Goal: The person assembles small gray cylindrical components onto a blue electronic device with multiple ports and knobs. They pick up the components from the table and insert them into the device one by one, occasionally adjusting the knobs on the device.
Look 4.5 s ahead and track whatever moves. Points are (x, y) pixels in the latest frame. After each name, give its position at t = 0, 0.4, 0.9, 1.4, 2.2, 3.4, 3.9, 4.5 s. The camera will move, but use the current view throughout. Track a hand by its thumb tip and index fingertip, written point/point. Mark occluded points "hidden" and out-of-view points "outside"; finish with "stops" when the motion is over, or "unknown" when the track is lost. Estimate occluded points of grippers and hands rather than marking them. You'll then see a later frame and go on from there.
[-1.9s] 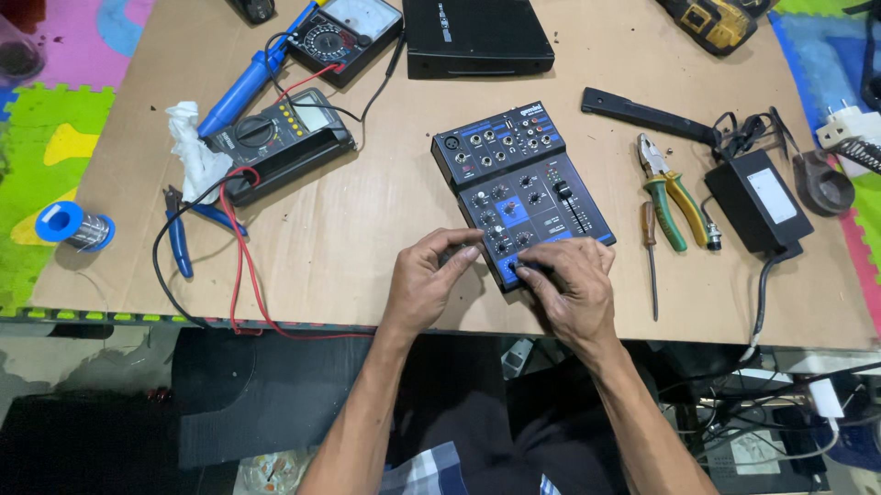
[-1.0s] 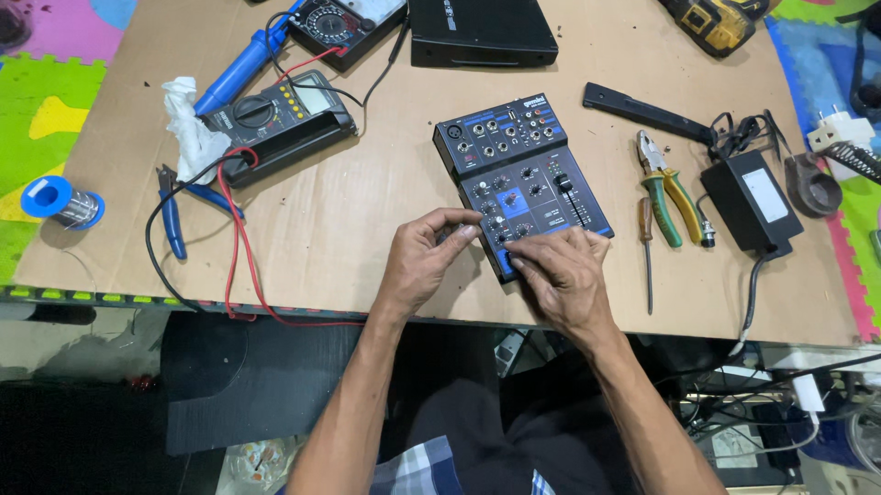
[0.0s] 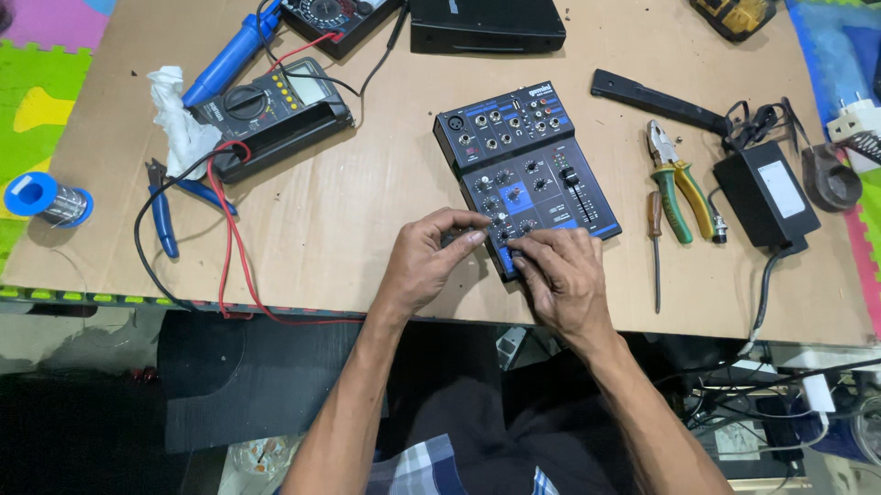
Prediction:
left hand: (486, 235)/(491, 219) (483, 232)/(489, 217) (480, 228)/(486, 214) (478, 223)/(484, 209) (476, 222)/(483, 211) (481, 235)/(486, 217) (472, 221)/(481, 209) (470, 219)/(478, 206)
right hand: (514, 255)/(509, 242) (508, 256)/(516, 247) (509, 261)/(521, 236) (512, 257)/(509, 248) (514, 256)/(505, 246) (519, 249)/(516, 234) (484, 241)/(491, 230) (506, 234)/(509, 226)

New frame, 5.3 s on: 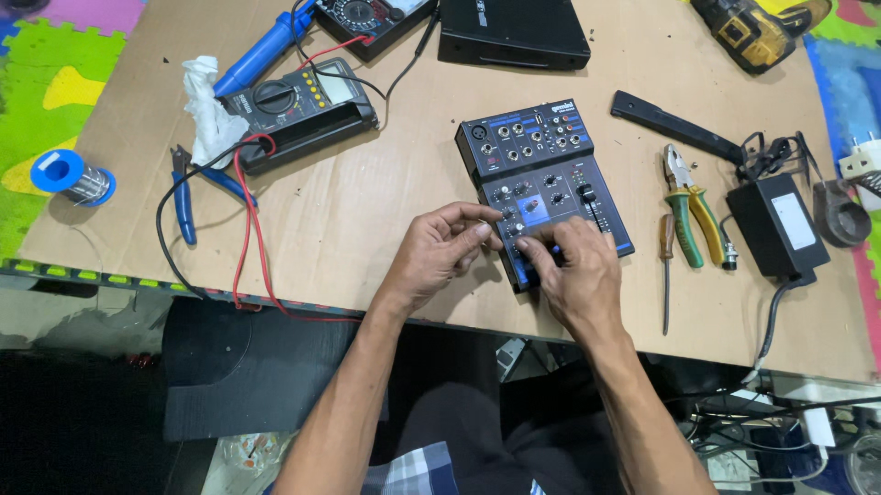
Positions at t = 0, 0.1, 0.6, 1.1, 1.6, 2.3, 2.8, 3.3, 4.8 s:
small gray cylindrical knob cap: hidden hidden hidden hidden hidden hidden (469, 215) (470, 217) (581, 223)
small gray cylindrical knob cap: hidden hidden hidden hidden hidden hidden (455, 232) (449, 228) (473, 241)
left hand: (490, 227)/(498, 215) (490, 226)/(498, 214) (492, 227)/(499, 214) (487, 226)/(496, 212) (487, 223)/(498, 213) (486, 221)/(496, 211) (459, 196)/(481, 195) (475, 230)/(487, 198) (487, 244)/(492, 188)
right hand: (521, 241)/(534, 245) (520, 242)/(531, 243) (521, 251)/(516, 242) (566, 227)/(550, 213) (512, 233)/(523, 231) (513, 225)/(525, 232) (509, 230)/(523, 228) (507, 227)/(522, 228) (593, 225)/(587, 205)

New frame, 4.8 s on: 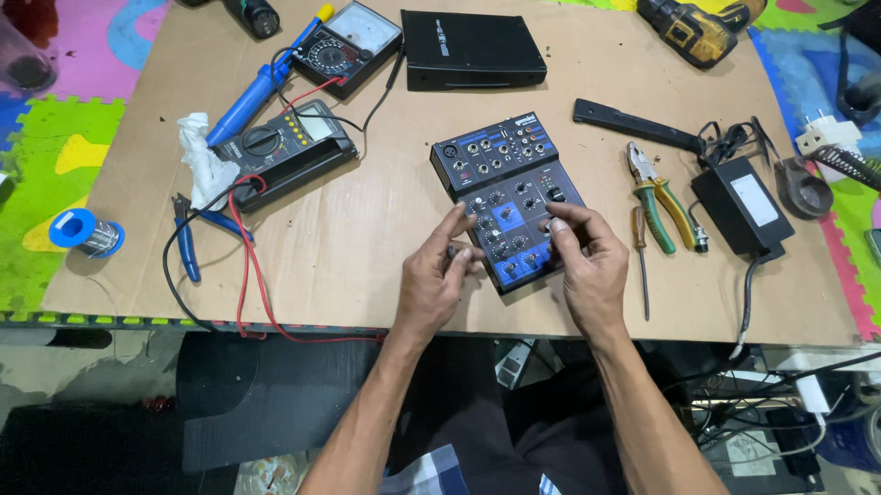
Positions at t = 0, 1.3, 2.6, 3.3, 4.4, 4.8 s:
small gray cylindrical knob cap: (545, 224) hidden (552, 150) (549, 169) (551, 160) (545, 151)
left hand: (465, 253)/(462, 201) (480, 236)/(486, 214) (508, 142)/(516, 115) (527, 180)/(531, 169) (532, 178)/(522, 174) (519, 126)/(526, 125)
right hand: (556, 225)/(548, 207) (489, 229)/(501, 235) (554, 155)/(548, 135) (549, 177)/(550, 164) (552, 161)/(556, 144) (546, 154)/(552, 141)

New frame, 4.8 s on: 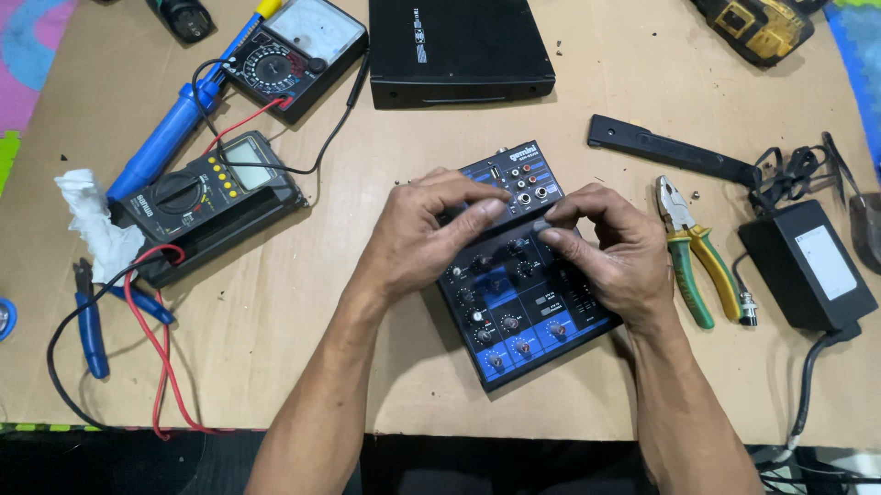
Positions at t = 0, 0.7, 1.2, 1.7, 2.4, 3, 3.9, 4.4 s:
left hand: (501, 205)/(512, 198) (475, 196)/(481, 183) (479, 198)/(489, 188) (479, 199)/(488, 191) (478, 201)/(488, 191) (478, 200)/(488, 190) (465, 185)/(478, 175) (466, 187)/(480, 175)
right hand: (542, 229)/(551, 212) (529, 232)/(535, 221) (514, 245)/(514, 235) (509, 252)/(506, 234) (508, 244)/(504, 234) (510, 249)/(502, 237) (508, 245)/(514, 240) (516, 238)/(514, 232)

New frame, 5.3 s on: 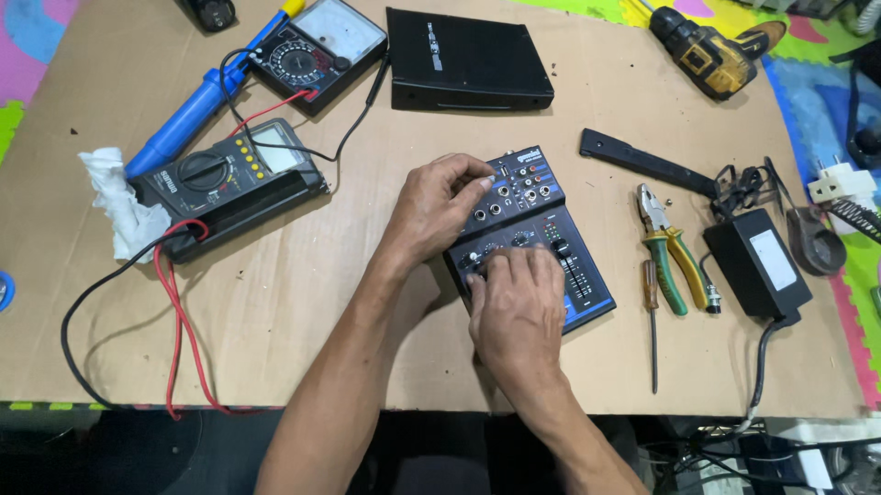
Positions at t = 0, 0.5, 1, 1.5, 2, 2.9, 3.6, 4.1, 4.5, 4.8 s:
left hand: (484, 183)/(497, 171) (480, 182)/(493, 171) (479, 182)/(492, 171) (479, 183)/(492, 173) (480, 184)/(493, 173) (483, 183)/(495, 174) (507, 226)/(522, 202) (453, 161)/(468, 154) stops
right hand: (470, 276)/(490, 277) (470, 281)/(484, 279) (558, 240)/(564, 234) (529, 258)/(529, 246) (530, 257)/(542, 253) (529, 260)/(528, 250) (518, 248)/(521, 219) (489, 278)/(478, 266) (477, 281)/(466, 273) (481, 284)/(467, 272)

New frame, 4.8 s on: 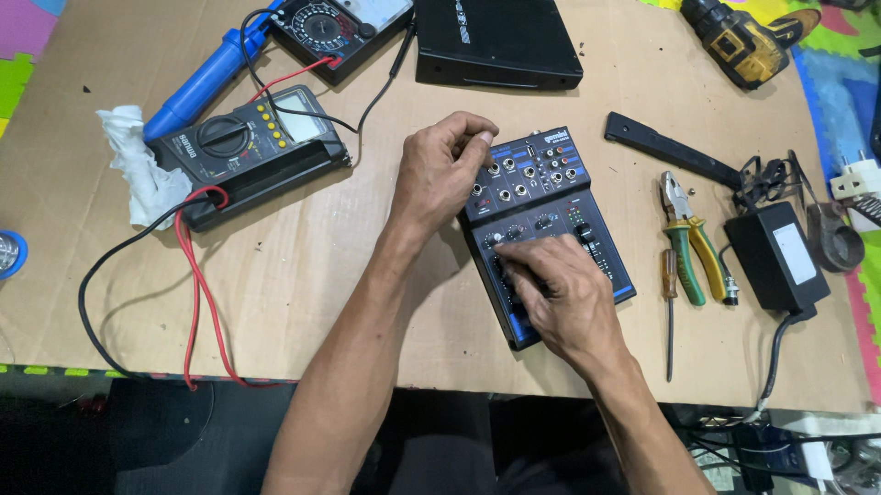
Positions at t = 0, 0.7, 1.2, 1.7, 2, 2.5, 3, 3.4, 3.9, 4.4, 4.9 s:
left hand: (484, 138)/(499, 132) (484, 141)/(499, 133) (501, 164)/(515, 154) (511, 277)/(519, 253) (512, 269)/(515, 259) (498, 252)/(503, 241) (488, 275)/(496, 252) (487, 273)/(494, 254) (485, 271)/(491, 252) stops
right hand: (508, 266)/(494, 252) (503, 264)/(511, 264) (590, 290)/(590, 266) (597, 301)/(597, 278) (595, 302)/(598, 279) (600, 306)/(601, 283) (611, 310)/(608, 293) (610, 303)/(607, 292) (519, 291)/(527, 286) (512, 289)/(514, 286) (510, 281)/(520, 286)

